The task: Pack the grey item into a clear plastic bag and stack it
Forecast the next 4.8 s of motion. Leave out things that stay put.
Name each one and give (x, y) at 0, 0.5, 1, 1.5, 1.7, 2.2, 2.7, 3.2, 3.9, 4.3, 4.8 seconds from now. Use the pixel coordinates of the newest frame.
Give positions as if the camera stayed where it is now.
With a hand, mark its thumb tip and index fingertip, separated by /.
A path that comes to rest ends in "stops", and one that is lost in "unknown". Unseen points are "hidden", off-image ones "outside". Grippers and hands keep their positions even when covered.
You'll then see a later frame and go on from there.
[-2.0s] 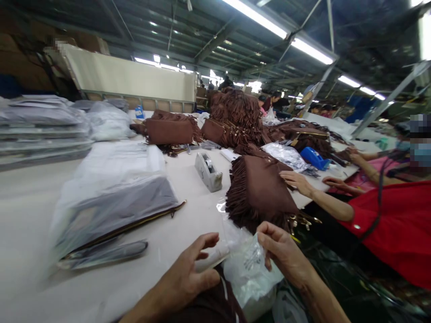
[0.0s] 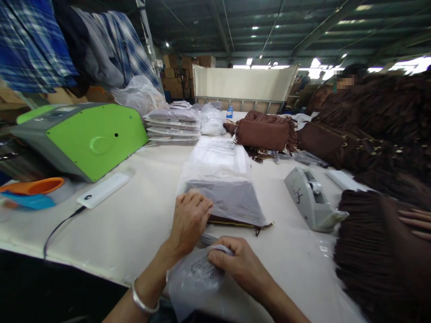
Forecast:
grey-looking zip pouch with tag and strap: (224, 203) (224, 203) (224, 203) (221, 203) (220, 203) (219, 206) (218, 204) (221, 201) (216, 200) (221, 200) (218, 196)
large translucent plastic bag: (221, 199) (216, 197) (211, 199) (212, 198) (212, 198) (216, 202) (216, 203) (217, 199) (209, 206) (215, 204) (220, 203)
small printed translucent sheet: (197, 278) (218, 195) (216, 195) (218, 197) (220, 197) (218, 197) (216, 196) (218, 193) stops
left hand: (210, 206)/(212, 207) (208, 204)/(208, 210) (204, 206)/(206, 211) (205, 217)/(208, 221) (204, 220)/(209, 223) (175, 217)/(180, 213) (169, 222)/(172, 214) (174, 229)/(172, 234) (244, 231)/(253, 218) (263, 225)/(266, 218) (256, 216)/(256, 216)
right hand: (211, 254)/(212, 262) (222, 201)/(221, 196) (206, 240)/(205, 217) (202, 220)/(200, 207) (207, 220)/(210, 201) (204, 224)/(206, 204) (211, 228)/(208, 211) (204, 210)/(195, 198) (261, 221)/(261, 211) (266, 210)/(260, 212) (270, 217)/(269, 221)

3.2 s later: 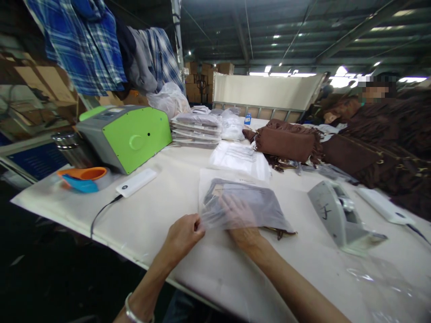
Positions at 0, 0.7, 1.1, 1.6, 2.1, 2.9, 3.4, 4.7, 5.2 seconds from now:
grey-looking zip pouch with tag and strap: (246, 205) (239, 203) (244, 204) (243, 199) (237, 202) (239, 204) (238, 198) (238, 210) (238, 210)
large translucent plastic bag: (241, 203) (232, 209) (237, 207) (244, 206) (243, 214) (240, 216) (239, 211) (238, 239) (238, 238)
left hand: (199, 225)/(197, 230) (266, 238)/(277, 226) (287, 235)/(291, 229) (280, 225)/(280, 225) (283, 211)/(284, 204) (210, 238)/(213, 237) (196, 224)/(195, 209) (176, 280)/(180, 286) (228, 258)/(233, 251)
right hand: (226, 211)/(219, 199) (285, 231)/(285, 221) (292, 220)/(284, 221) (298, 228)/(295, 232) (295, 254)/(297, 262) (232, 234)/(222, 229) (234, 218)/(227, 213) (270, 288)/(264, 263) (241, 301)/(230, 274)

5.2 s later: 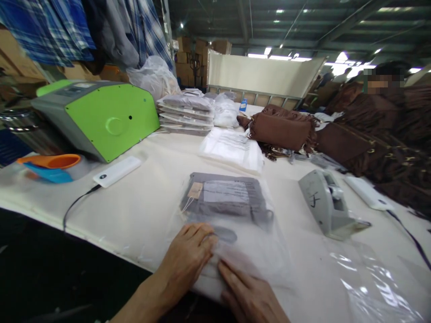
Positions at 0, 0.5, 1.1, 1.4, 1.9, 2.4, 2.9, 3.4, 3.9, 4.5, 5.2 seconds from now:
large translucent plastic bag: (226, 229) (225, 227) (225, 232) (225, 229) (226, 228) (224, 232) (224, 233) (223, 227) (227, 229) (229, 217) (226, 208)
left hand: (214, 250)/(219, 243) (210, 242)/(209, 247) (219, 236)/(229, 230) (221, 243)/(230, 234) (185, 244)/(188, 242) (163, 247)/(156, 256) (149, 270)/(151, 256) (207, 238)/(218, 235) (171, 270)/(183, 250) (173, 233)/(176, 236) (179, 198)/(175, 200)
right hand: (225, 290)/(215, 265) (218, 268)/(211, 253) (271, 303)/(265, 280) (282, 256)/(270, 245) (237, 267)/(221, 245) (235, 268)/(222, 245) (236, 274)/(222, 248) (240, 261)/(231, 241) (306, 307)/(283, 252) (290, 241)/(288, 244) (271, 216)/(273, 223)

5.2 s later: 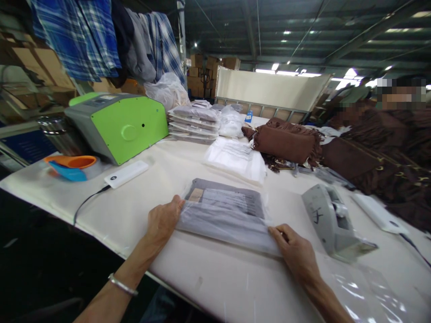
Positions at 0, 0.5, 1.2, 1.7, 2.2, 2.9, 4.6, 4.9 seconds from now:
large translucent plastic bag: (226, 216) (220, 213) (212, 210) (212, 211) (219, 214) (217, 214) (221, 219) (216, 220)
left hand: (181, 202)/(176, 205) (232, 248)/(235, 222) (229, 243)/(239, 225) (230, 243)/(239, 225) (243, 261)/(241, 225) (241, 261)/(239, 224) (241, 261)/(240, 227) (243, 263)/(237, 225)
right hand: (270, 228)/(272, 236) (267, 227)/(272, 237) (355, 223)/(347, 230) (383, 230)/(380, 237) (359, 255)/(368, 272) (244, 220)/(244, 215) unknown

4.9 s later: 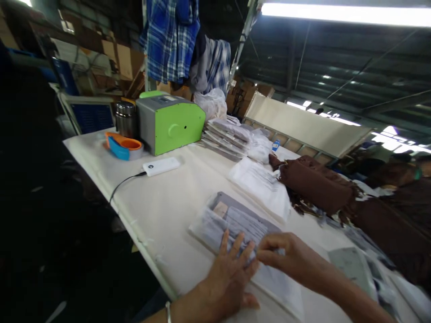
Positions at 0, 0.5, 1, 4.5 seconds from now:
grey-looking zip pouch with tag and strap: (244, 235) (244, 235) (244, 235) (213, 153)
large translucent plastic bag: (242, 244) (243, 247) (245, 240) (211, 154)
left hand: (264, 306)/(262, 259) (260, 297)/(259, 256) (256, 299)/(262, 257) unknown
right hand: (260, 255)/(264, 266) (216, 225)/(217, 215) (213, 206)/(218, 189) (215, 148)/(211, 150)

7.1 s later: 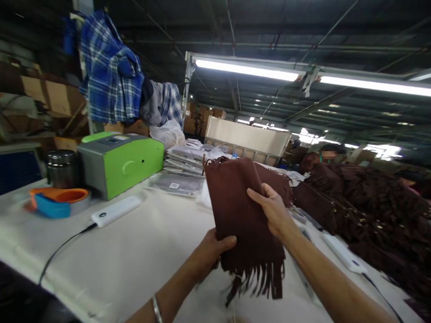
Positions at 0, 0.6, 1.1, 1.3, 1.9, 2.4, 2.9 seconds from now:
brown fringed pouch: (242, 218) (223, 263) (231, 261) (230, 269) (226, 248) (213, 235) (230, 286)
left hand: (238, 238)/(243, 228) (197, 256)/(202, 254) (188, 285)/(200, 266) (188, 281)/(196, 267) (213, 217)/(213, 219) (197, 210)/(201, 208) (170, 283)/(176, 278)
right hand: (249, 190)/(253, 191) (281, 292)/(283, 296) (209, 267)/(205, 267) (208, 270)/(205, 269) (227, 259)/(229, 225) (225, 233)/(220, 226) (226, 313)/(211, 281)

